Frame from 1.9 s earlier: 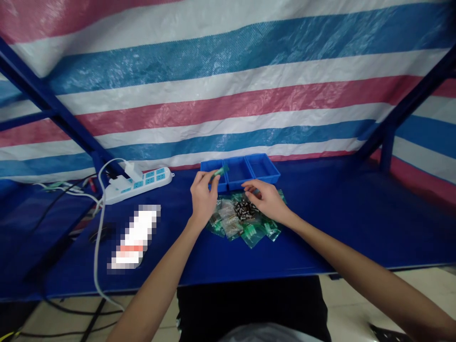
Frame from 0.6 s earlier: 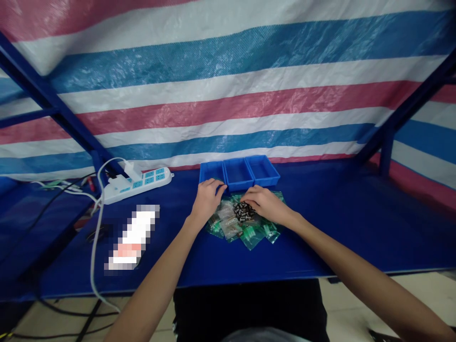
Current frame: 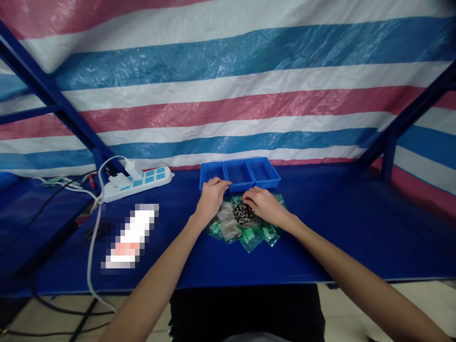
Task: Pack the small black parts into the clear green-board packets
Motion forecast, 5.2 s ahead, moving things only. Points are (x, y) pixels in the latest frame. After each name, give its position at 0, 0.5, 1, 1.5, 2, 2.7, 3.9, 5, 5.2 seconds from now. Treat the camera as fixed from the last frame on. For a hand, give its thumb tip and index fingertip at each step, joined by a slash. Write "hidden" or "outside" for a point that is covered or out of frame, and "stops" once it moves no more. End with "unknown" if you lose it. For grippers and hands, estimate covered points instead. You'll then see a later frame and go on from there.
small black part: (244, 199) (250, 185) (260, 178) (260, 177) (242, 194) stops
left hand: (226, 185)/(232, 184) (228, 186)/(232, 184) (227, 185)/(232, 184) (227, 186)/(231, 184) (243, 197)/(240, 199) (243, 197)/(245, 192) (243, 197)/(243, 196) (243, 194)/(242, 194) (245, 194)/(245, 192)
right hand: (245, 199)/(243, 204) (253, 186)/(250, 187) (263, 177)/(261, 180) (263, 178)/(261, 179) (244, 192)/(243, 195) (243, 192)/(243, 197) (245, 193)/(244, 193) (244, 198)/(241, 201) (246, 195)/(243, 198)

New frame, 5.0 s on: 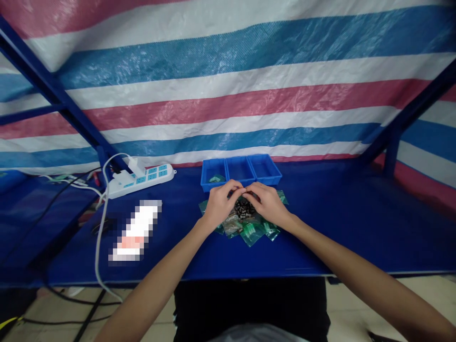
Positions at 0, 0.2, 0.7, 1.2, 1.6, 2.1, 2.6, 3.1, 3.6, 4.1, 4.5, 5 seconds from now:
small black part: (244, 190) (246, 189) (245, 190) (243, 189) (238, 183) (231, 170) (231, 170) (231, 170) hidden hidden hidden hidden
clear packet with brownish contents: hidden hidden hidden hidden hidden (227, 207) (227, 205) (226, 204) (230, 193) (240, 183) (241, 191) (241, 187)
left hand: (244, 190)/(244, 190) (246, 190)/(246, 188) (243, 187)/(245, 189) (243, 188)/(242, 189) (237, 183)/(237, 181) (232, 195)/(229, 194) (231, 214)/(231, 202) (228, 205)/(228, 201) (237, 187)/(236, 188) (236, 191)/(241, 178) (237, 193)/(239, 186) (239, 188)/(238, 189)
right hand: (245, 194)/(243, 197) (247, 191)/(245, 194) (246, 191)/(246, 191) (243, 192)/(245, 191) (245, 183)/(248, 182) (241, 190)/(240, 190) (236, 209)/(234, 209) (235, 207)/(234, 209) (235, 203)/(232, 192) (246, 186)/(243, 183) (246, 186)/(243, 190) (245, 186)/(242, 189)

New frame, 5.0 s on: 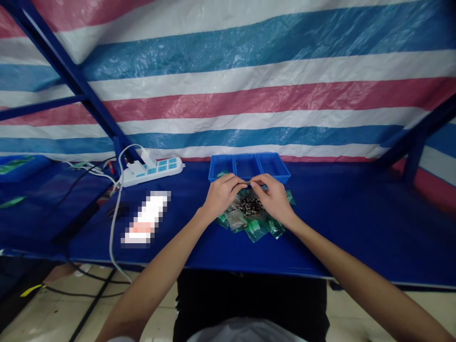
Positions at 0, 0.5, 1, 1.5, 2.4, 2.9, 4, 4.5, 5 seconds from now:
clear packet with brownish contents: (249, 183) (253, 188) (251, 180) (246, 181) (265, 164) (270, 173) stops
clear packet with brownish contents: hidden hidden hidden hidden hidden (236, 205) (235, 202) (235, 191) (240, 184)
left hand: (247, 184)/(245, 185) (247, 190)/(250, 182) (249, 188)/(245, 196) (245, 184)/(245, 175) (237, 179)/(241, 176) (236, 181)/(240, 178) (237, 197)/(234, 197) (237, 186)/(241, 185) (239, 176)/(240, 173)
right hand: (252, 183)/(250, 185) (253, 180)/(254, 188) (254, 179)/(249, 185) (253, 181)/(249, 184) (273, 167)/(271, 165) (281, 166)/(277, 163) (245, 201)/(243, 202) (246, 199)/(244, 201) (247, 196)/(242, 185)

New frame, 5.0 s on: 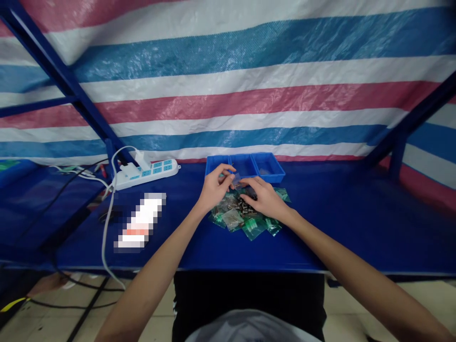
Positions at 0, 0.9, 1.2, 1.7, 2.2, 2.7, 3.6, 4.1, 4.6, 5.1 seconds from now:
clear packet with brownish contents: (236, 182) (243, 183) (243, 179) (243, 183) (245, 180) (244, 178) (246, 180) (251, 172) (264, 170) (264, 170)
left hand: (235, 175)/(235, 172) (243, 181)/(241, 185) (233, 182)/(242, 176) (239, 181)/(242, 182) (244, 188)/(243, 178) (243, 183)/(241, 182) (242, 184)/(243, 181) (240, 182)/(241, 173) (237, 185)/(241, 182) (233, 190)/(237, 189)
right hand: (243, 194)/(238, 184) (245, 185)/(244, 188) (247, 182)/(248, 187) (247, 186)/(243, 181) (249, 178)/(250, 184) (253, 180)/(248, 176) (249, 180)/(247, 178) (256, 173)/(256, 176) (269, 168)/(268, 164) (264, 187)/(259, 185)

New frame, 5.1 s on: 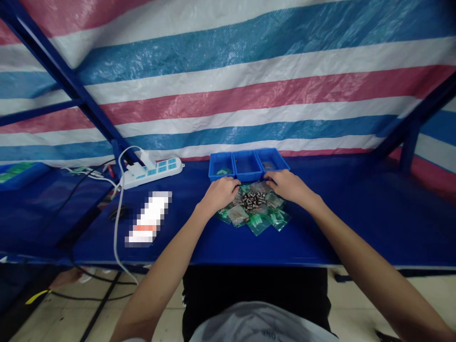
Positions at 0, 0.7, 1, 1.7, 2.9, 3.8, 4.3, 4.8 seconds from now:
green-board packet: (237, 189) (237, 183) (240, 179) (248, 181) (251, 178) (247, 177) (229, 158) hidden
left hand: (237, 186)/(241, 185) (234, 178)/(242, 177) (236, 175)/(244, 172) (237, 180)/(249, 171) (247, 184)/(250, 177) (247, 179)/(246, 179) (227, 165)/(221, 154) (232, 173)/(235, 168)
right hand: (268, 183)/(263, 182) (254, 181)/(250, 181) (247, 185)/(243, 178) (251, 178)/(250, 177) (254, 174)/(260, 181) (253, 177)/(254, 177) (252, 178)/(250, 176) (259, 193)/(258, 193)

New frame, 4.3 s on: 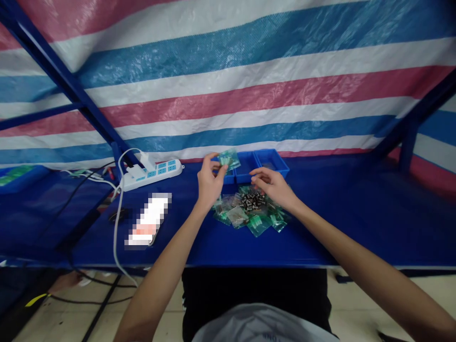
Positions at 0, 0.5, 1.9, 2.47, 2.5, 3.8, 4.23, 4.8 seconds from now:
green-board packet: (229, 160) hidden (219, 171) stops
small black part: hidden hidden (254, 184) (248, 182) stops
left hand: (227, 166)/(221, 155) (232, 174)/(234, 169) (247, 190)/(247, 188) (246, 184)/(248, 184) (246, 184)/(248, 184) (245, 183)/(248, 180) (245, 183)/(243, 186) (247, 182)/(247, 182)
right hand: (251, 180)/(250, 177) (259, 194)/(258, 194) (255, 185)/(254, 189) (251, 184)/(249, 181) (251, 184)/(249, 181) (249, 182)/(247, 187) (253, 182)/(244, 181) (250, 183)/(248, 187)

